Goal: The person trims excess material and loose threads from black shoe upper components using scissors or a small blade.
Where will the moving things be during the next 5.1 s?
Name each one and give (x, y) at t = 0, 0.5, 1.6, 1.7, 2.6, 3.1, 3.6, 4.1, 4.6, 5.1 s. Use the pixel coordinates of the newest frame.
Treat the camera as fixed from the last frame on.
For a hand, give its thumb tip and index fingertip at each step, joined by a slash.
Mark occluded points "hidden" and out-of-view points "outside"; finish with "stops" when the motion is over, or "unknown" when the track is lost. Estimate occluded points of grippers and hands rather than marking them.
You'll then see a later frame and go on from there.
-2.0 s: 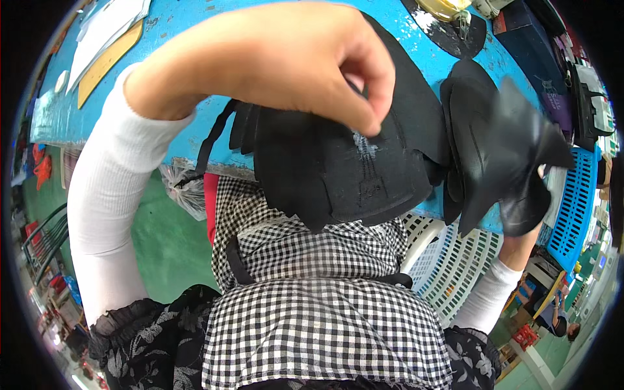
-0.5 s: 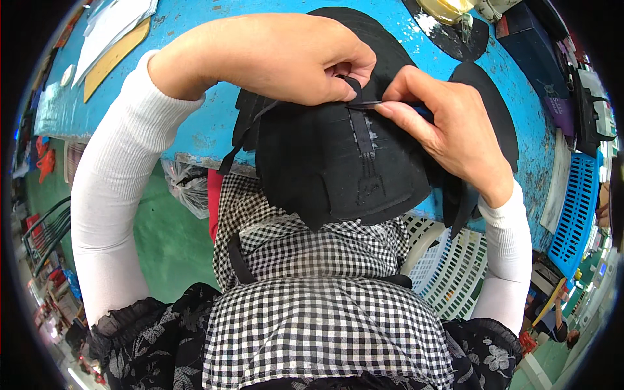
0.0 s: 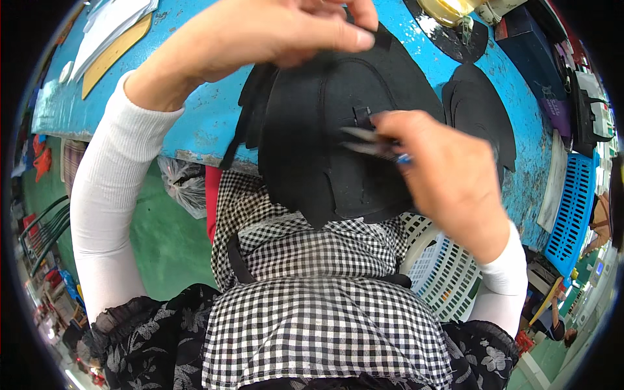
blue-handled thread snips: (382, 147) hidden (413, 168) (403, 138) (354, 184) (346, 167) (406, 157) (461, 150) (402, 140) (401, 107)
long black fabric tape: (243, 122) (216, 113) (244, 152) (246, 147) (225, 116) (213, 99) (228, 112) (374, 116) (243, 128) (246, 129)
black leather shoe upper: (346, 122) (499, 101) (480, 110) (480, 110) (480, 110) (480, 110) hidden hidden hidden hidden
black leather shoe upper: hidden (363, 140) (363, 140) (363, 140) (363, 140) (363, 140) (497, 137) (478, 120) stops
left hand: (360, 43)/(356, 40) (390, 34)/(390, 40) (353, 120)/(341, 104) (352, 120)/(341, 106) (353, 23)/(361, 19) outside (368, 108)/(363, 99) (370, 135)/(361, 118) (357, 100)/(350, 90) (356, 101)/(349, 91)
right hand: (396, 150)/(387, 125) (534, 161)/(534, 133) (425, 166)/(428, 156) (415, 146)/(420, 134) (380, 173)/(375, 151) (359, 172)/(361, 141) (520, 154)/(522, 134) (454, 152)/(460, 139) (411, 138)/(417, 131) (395, 116)/(409, 101)

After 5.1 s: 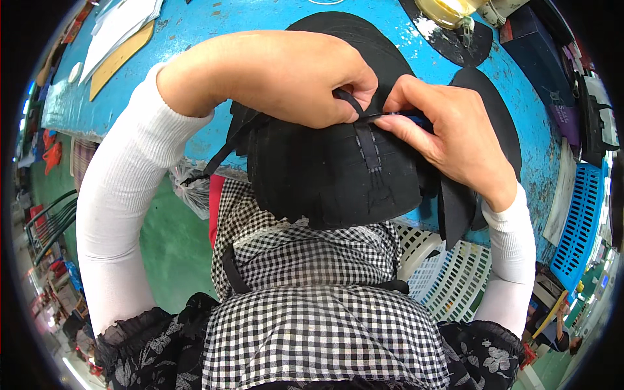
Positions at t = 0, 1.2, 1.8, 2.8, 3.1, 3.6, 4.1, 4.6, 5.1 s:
blue-handled thread snips: (392, 117) (549, 154) (393, 173) (339, 157) (374, 137) (557, 172) (405, 169) (399, 165) (387, 122)
long black fabric tape: (232, 144) (217, 158) (232, 149) (222, 138) (190, 100) (219, 158) (223, 158) (234, 153) (235, 151)
black leather shoe upper: hidden (335, 132) (335, 132) (335, 132) (333, 127) (479, 127) stops
left hand: (343, 112)/(337, 102) (354, 146)/(351, 138) (341, 116)/(328, 100) (345, 52)/(350, 51) outside (373, 156)/(363, 143) (365, 151)/(360, 137) (350, 120)/(349, 104) (346, 111)/(344, 96)
right hand: (385, 126)/(402, 110) (538, 162)/(532, 150) (398, 172)/(406, 163) (367, 166)/(362, 142) (386, 139)/(378, 112) (548, 175)/(544, 163) (414, 174)/(419, 162) (405, 166)/(410, 158) (385, 130)/(402, 116)

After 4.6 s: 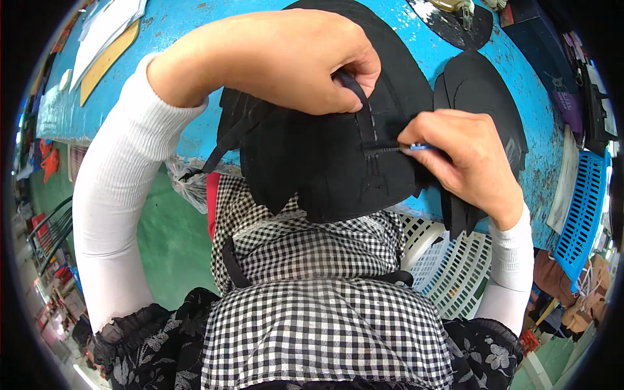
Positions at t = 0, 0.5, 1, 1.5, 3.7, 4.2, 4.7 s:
blue-handled thread snips: (402, 148) (388, 104) (329, 174) hidden (363, 127) (570, 165) (387, 142)
long black fabric tape: (229, 139) (230, 138) (212, 113) (212, 138) (173, 103) (206, 147) (214, 144)
black leather shoe upper: (346, 125) (346, 125) (346, 125) (513, 148) (491, 121) hidden hidden
black leather shoe upper: hidden hidden hidden (336, 130) (317, 116) (497, 139) (497, 139)
left hand: (350, 102)/(348, 86) (345, 93)/(342, 77) outside (355, 113)/(350, 102) outside (350, 131)/(347, 121) (341, 97)/(327, 76)
right hand: (408, 150)/(413, 141) (386, 112)/(404, 98) (362, 163)/(354, 141) (540, 161)/(543, 143) (377, 133)/(375, 105) (556, 169)/(553, 158) (402, 148)/(405, 135)

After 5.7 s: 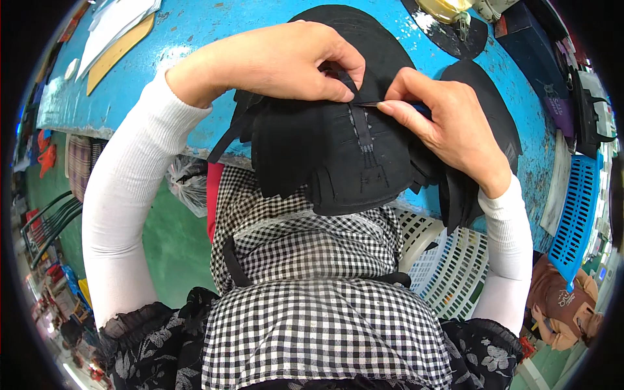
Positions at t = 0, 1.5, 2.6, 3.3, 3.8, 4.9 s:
blue-handled thread snips: (388, 104) hidden (388, 156) (394, 118) (392, 126) (377, 168)
long black fabric tape: (235, 132) (182, 119) (214, 146) (216, 143) (199, 89) (223, 143)
black leather shoe upper: (341, 117) (507, 109) (470, 112) (470, 112) (470, 112) hidden
black leather shoe upper: hidden (325, 133) (325, 133) (325, 133) (331, 122) (469, 101)
left hand: (344, 95)/(336, 85) (367, 13)/(350, 21) (342, 112)/(332, 95) (335, 102)/(334, 87) outside (335, 112)/(330, 90)
right hand: (382, 110)/(401, 101) (539, 165)/(539, 135) (392, 158)/(400, 149) (392, 126)/(400, 115) (382, 131)/(390, 110) (388, 169)/(393, 159)

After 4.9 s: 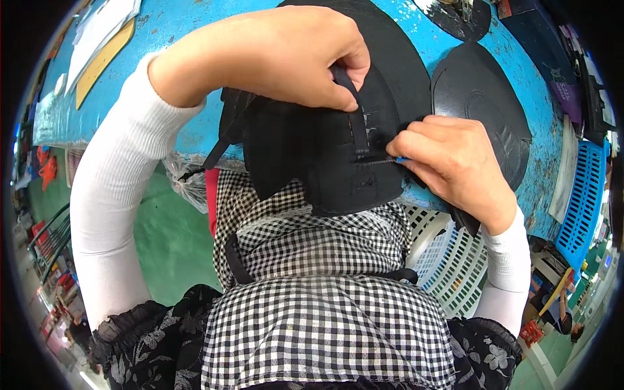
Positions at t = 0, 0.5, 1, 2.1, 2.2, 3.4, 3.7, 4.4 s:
blue-handled thread snips: (390, 160) (404, 112) (414, 102) (328, 118) (330, 115) (500, 140) (378, 148) (382, 100)
long black fabric tape: (227, 138) (228, 137) (231, 139) (202, 100) (201, 101) (225, 138) (229, 134) (234, 136)
black leather shoe upper: (341, 122) (341, 122) (341, 122) (334, 109) (333, 108) (486, 126) stops
left hand: (344, 102)/(338, 78) (345, 90)/(334, 78) (341, 86)/(332, 71) outside outside (341, 116)/(339, 97) (329, 96)/(316, 77) (331, 92)/(323, 80)
right hand: (401, 161)/(407, 151) (398, 121)/(414, 107) (407, 109)/(425, 103) (358, 136)/(366, 133) (356, 130)/(368, 126) (480, 141)/(485, 122) (387, 146)/(393, 136) (376, 106)/(394, 94)

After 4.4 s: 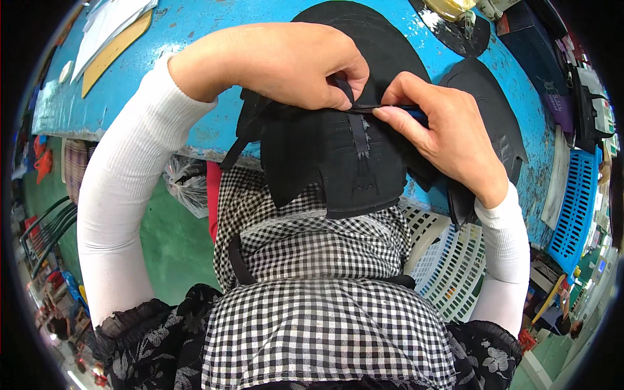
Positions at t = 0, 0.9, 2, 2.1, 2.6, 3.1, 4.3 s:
blue-handled thread snips: (388, 110) (323, 148) (317, 134) (382, 108) (430, 110) hidden hidden
long black fabric tape: (245, 137) (225, 89) (231, 82) (228, 86) (225, 126) (351, 127) (277, 136)
black leather shoe upper: (343, 119) (343, 119) (343, 119) (351, 113) (378, 129) (456, 109) (508, 160)
left hand: (341, 100)/(334, 89) outside outside outside (404, 84)/(410, 72) (338, 137)/(338, 126) (281, 133)/(270, 133)
right hand: (383, 115)/(400, 105) (351, 150)/(351, 128) (339, 144)/(354, 142) (366, 112)/(380, 107) (402, 109)/(402, 115) (468, 136)/(449, 110) (489, 174)/(476, 153)

